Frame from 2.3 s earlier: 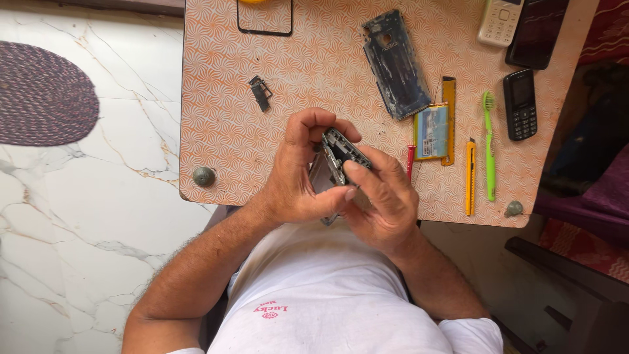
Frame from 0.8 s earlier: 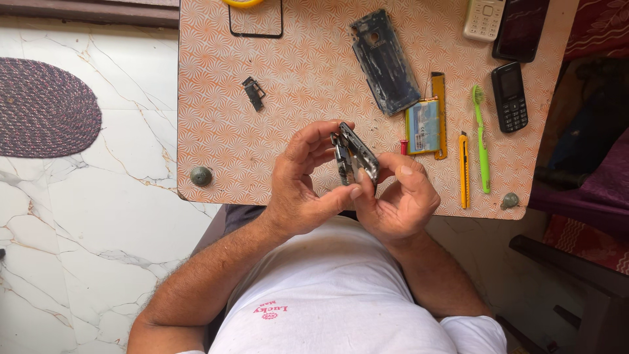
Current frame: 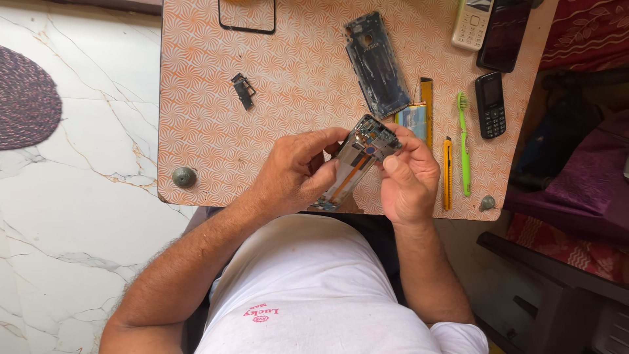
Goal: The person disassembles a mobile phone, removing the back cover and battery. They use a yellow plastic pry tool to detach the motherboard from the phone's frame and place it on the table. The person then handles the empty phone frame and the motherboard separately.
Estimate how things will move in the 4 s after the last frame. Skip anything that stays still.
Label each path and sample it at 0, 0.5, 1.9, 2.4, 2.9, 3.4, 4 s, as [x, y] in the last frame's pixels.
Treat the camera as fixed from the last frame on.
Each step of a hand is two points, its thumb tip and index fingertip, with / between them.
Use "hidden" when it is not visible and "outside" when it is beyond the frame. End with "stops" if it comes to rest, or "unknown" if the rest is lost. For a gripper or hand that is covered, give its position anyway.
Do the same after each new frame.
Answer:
phone motherboard: [376, 139] [376, 150] [379, 159] [377, 158] [378, 157] [377, 162] [379, 157]
left hand: [331, 165]/[348, 138] [327, 169]/[343, 144] [331, 170]/[341, 149] stops
right hand: [392, 162]/[395, 139] [379, 171]/[388, 157] [377, 178]/[394, 161] [376, 177]/[392, 160] [376, 176]/[393, 160] [376, 179]/[391, 166] [384, 176]/[397, 158]

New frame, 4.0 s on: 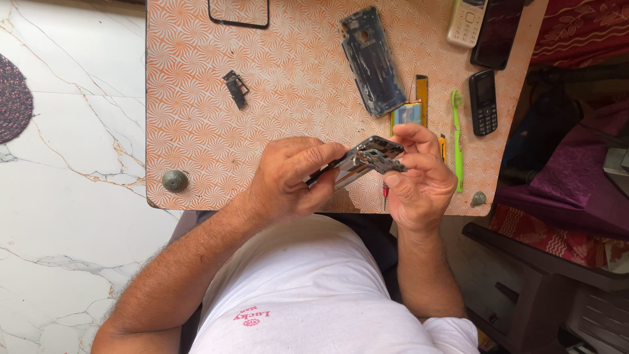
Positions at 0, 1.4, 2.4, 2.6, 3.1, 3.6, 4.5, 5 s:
opened smartphone frame: [352, 163] [343, 176] [347, 173] [347, 172] [349, 174] [346, 172] [337, 191] [329, 186]
phone motherboard: [381, 161] [374, 144] [377, 144] [377, 144] [380, 146] [374, 142] [373, 158] [352, 150]
left hand: [330, 171]/[344, 154] [327, 163]/[340, 141] [328, 163]/[344, 145] [331, 162]/[345, 142] [332, 165]/[346, 146] [330, 166]/[346, 146] [328, 175]/[346, 156] [331, 172]/[349, 155]
right hand: [386, 180]/[399, 162] [396, 163]/[391, 148] [402, 173]/[396, 151] [392, 180]/[390, 147] [371, 176]/[393, 144] [366, 167]/[386, 151] [362, 177]/[377, 152] [352, 173]/[367, 147]

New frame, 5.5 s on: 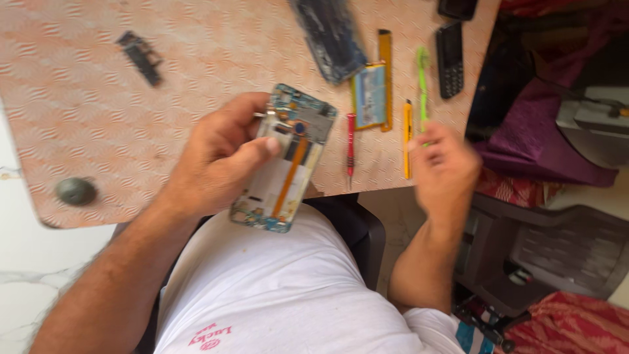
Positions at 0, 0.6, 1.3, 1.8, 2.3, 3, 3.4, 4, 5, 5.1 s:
opened smartphone frame: [284, 159] [289, 175] [294, 173] [291, 167] stops
phone motherboard: [306, 112] [316, 125] stops
yellow utility knife: [408, 140] [440, 155] [271, 228] [267, 200] [288, 198] [299, 199] [310, 199] [310, 199] [315, 201] [316, 200]
left hand: [274, 143]/[289, 107] [283, 162]/[304, 122] [280, 159]/[301, 120] [278, 162]/[299, 123] [281, 162]/[300, 117] [281, 159]/[298, 119] [290, 157]/[298, 121] [292, 156]/[296, 134] stops
right hand: [409, 140]/[420, 124] [431, 152]/[432, 141] [325, 189]/[333, 173] [303, 199]/[311, 183] [307, 193]/[316, 177] [307, 186]/[314, 178] [314, 180]/[322, 171] [309, 189]/[313, 178] [304, 189]/[307, 181] [305, 187]/[309, 181]

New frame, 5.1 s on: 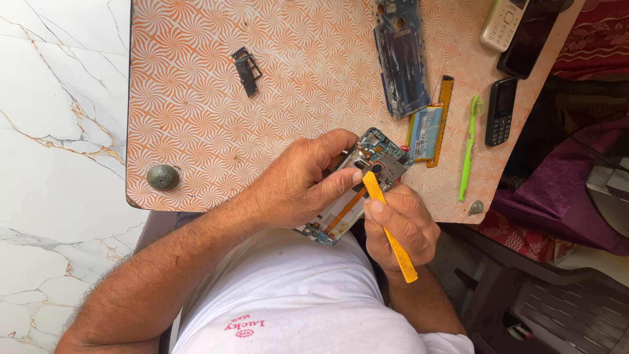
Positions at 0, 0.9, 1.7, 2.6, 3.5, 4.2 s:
opened smartphone frame: [354, 188] [355, 190] [355, 189] [357, 190] [341, 202] [363, 189]
yellow utility knife: [390, 227] [408, 225] [402, 225] [423, 212] [445, 143] [445, 143]
left hand: [358, 177]/[361, 158] [360, 180]/[366, 157] [362, 179]/[366, 157] [362, 180]/[365, 157] [356, 183]/[374, 159] [370, 200]/[362, 132]
right hand: [364, 208]/[373, 205] [388, 210]/[397, 197] [383, 208]/[393, 199] [411, 206]/[414, 192] [424, 223]/[484, 184] [397, 199]/[424, 161]

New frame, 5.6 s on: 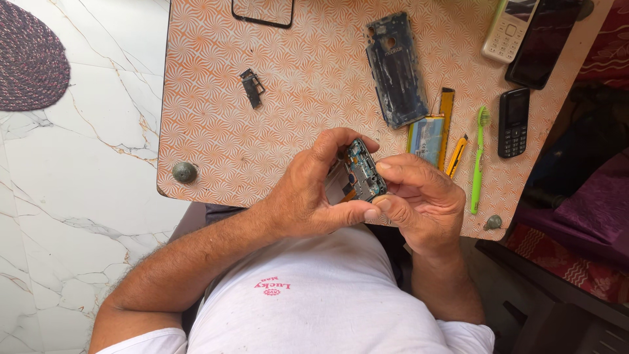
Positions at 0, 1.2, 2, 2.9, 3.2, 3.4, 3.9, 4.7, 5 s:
opened smartphone frame: [354, 177] [353, 168] [351, 160] [352, 164] [350, 164] [349, 169] [349, 178] [349, 178] [353, 172]
phone motherboard: [363, 172] [371, 160] [367, 151] [378, 160] [380, 166] [383, 170] [383, 176] stops
left hand: [373, 218]/[361, 139] [347, 177]/[359, 146] [341, 174]/[352, 141] [342, 177]/[354, 149] [342, 180]/[355, 152] [343, 183]/[357, 150] [340, 186]/[359, 156] stops
right hand: [383, 201]/[388, 171] [364, 175]/[386, 141] [363, 169]/[382, 138] [368, 170]/[389, 148] [368, 178]/[395, 154] [372, 185]/[404, 153] [384, 192]/[419, 158] [385, 196]/[419, 161] [395, 191]/[421, 162]

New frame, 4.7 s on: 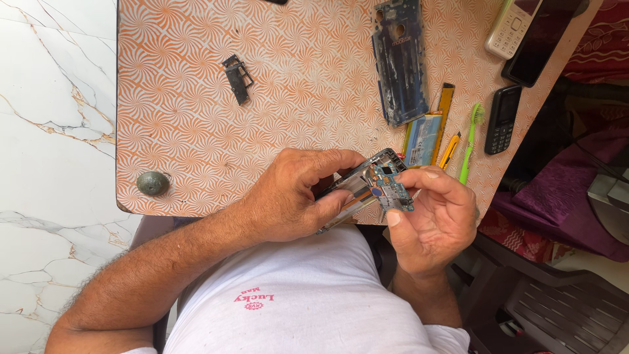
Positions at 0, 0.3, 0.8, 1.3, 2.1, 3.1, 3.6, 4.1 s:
opened smartphone frame: [354, 190] [359, 184] [355, 187] [350, 195] [358, 185] [362, 185] [372, 182] [363, 184]
left hand: [344, 197]/[366, 166] [346, 199]/[368, 171] [345, 196]/[364, 167] [342, 197]/[364, 170] [346, 203]/[369, 173] [350, 183]/[348, 151] [370, 235]/[362, 151] [346, 185]/[361, 146]
right hand: [392, 209]/[433, 175] [399, 200]/[432, 172] [402, 195]/[436, 164] [402, 186]/[436, 155] [386, 178]/[412, 160] [405, 210]/[427, 196] [381, 204]/[402, 198] [393, 203]/[425, 180]

